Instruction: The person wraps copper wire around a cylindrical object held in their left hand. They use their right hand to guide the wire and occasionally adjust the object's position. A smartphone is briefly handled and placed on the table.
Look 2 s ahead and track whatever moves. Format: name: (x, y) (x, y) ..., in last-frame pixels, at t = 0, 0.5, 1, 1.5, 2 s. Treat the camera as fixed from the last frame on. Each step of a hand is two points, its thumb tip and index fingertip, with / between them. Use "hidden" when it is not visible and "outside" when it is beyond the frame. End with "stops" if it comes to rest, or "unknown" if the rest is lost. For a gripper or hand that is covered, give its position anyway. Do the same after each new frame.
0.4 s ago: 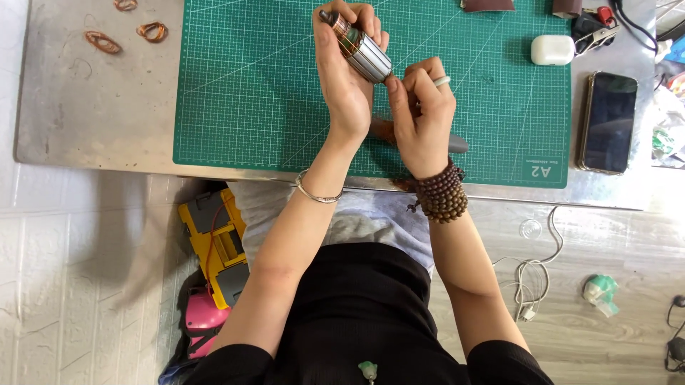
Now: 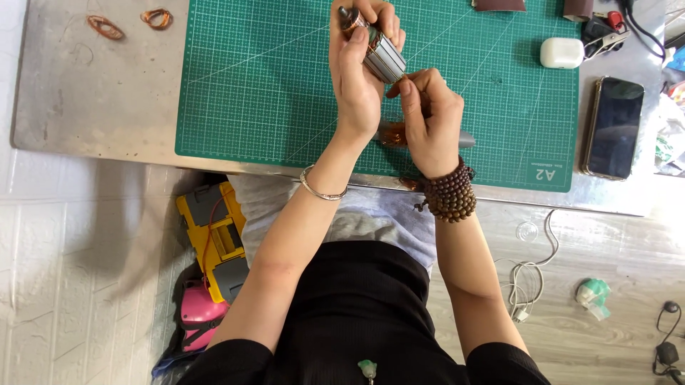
cylindrical motor armature: (379, 53) (389, 49) (364, 74) (356, 79) (346, 73)
thin copper wire: hidden hidden (397, 100) (406, 77) (401, 75)
left hand: (366, 28)/(373, 29) (365, 22)/(386, 17) (366, 80)/(374, 51) (370, 82)/(370, 74) (351, 73)/(360, 64)
right hand: (405, 82)/(405, 100) (414, 75)/(414, 95) (393, 72)/(407, 85) (393, 68)/(400, 72) (408, 67)/(410, 83)

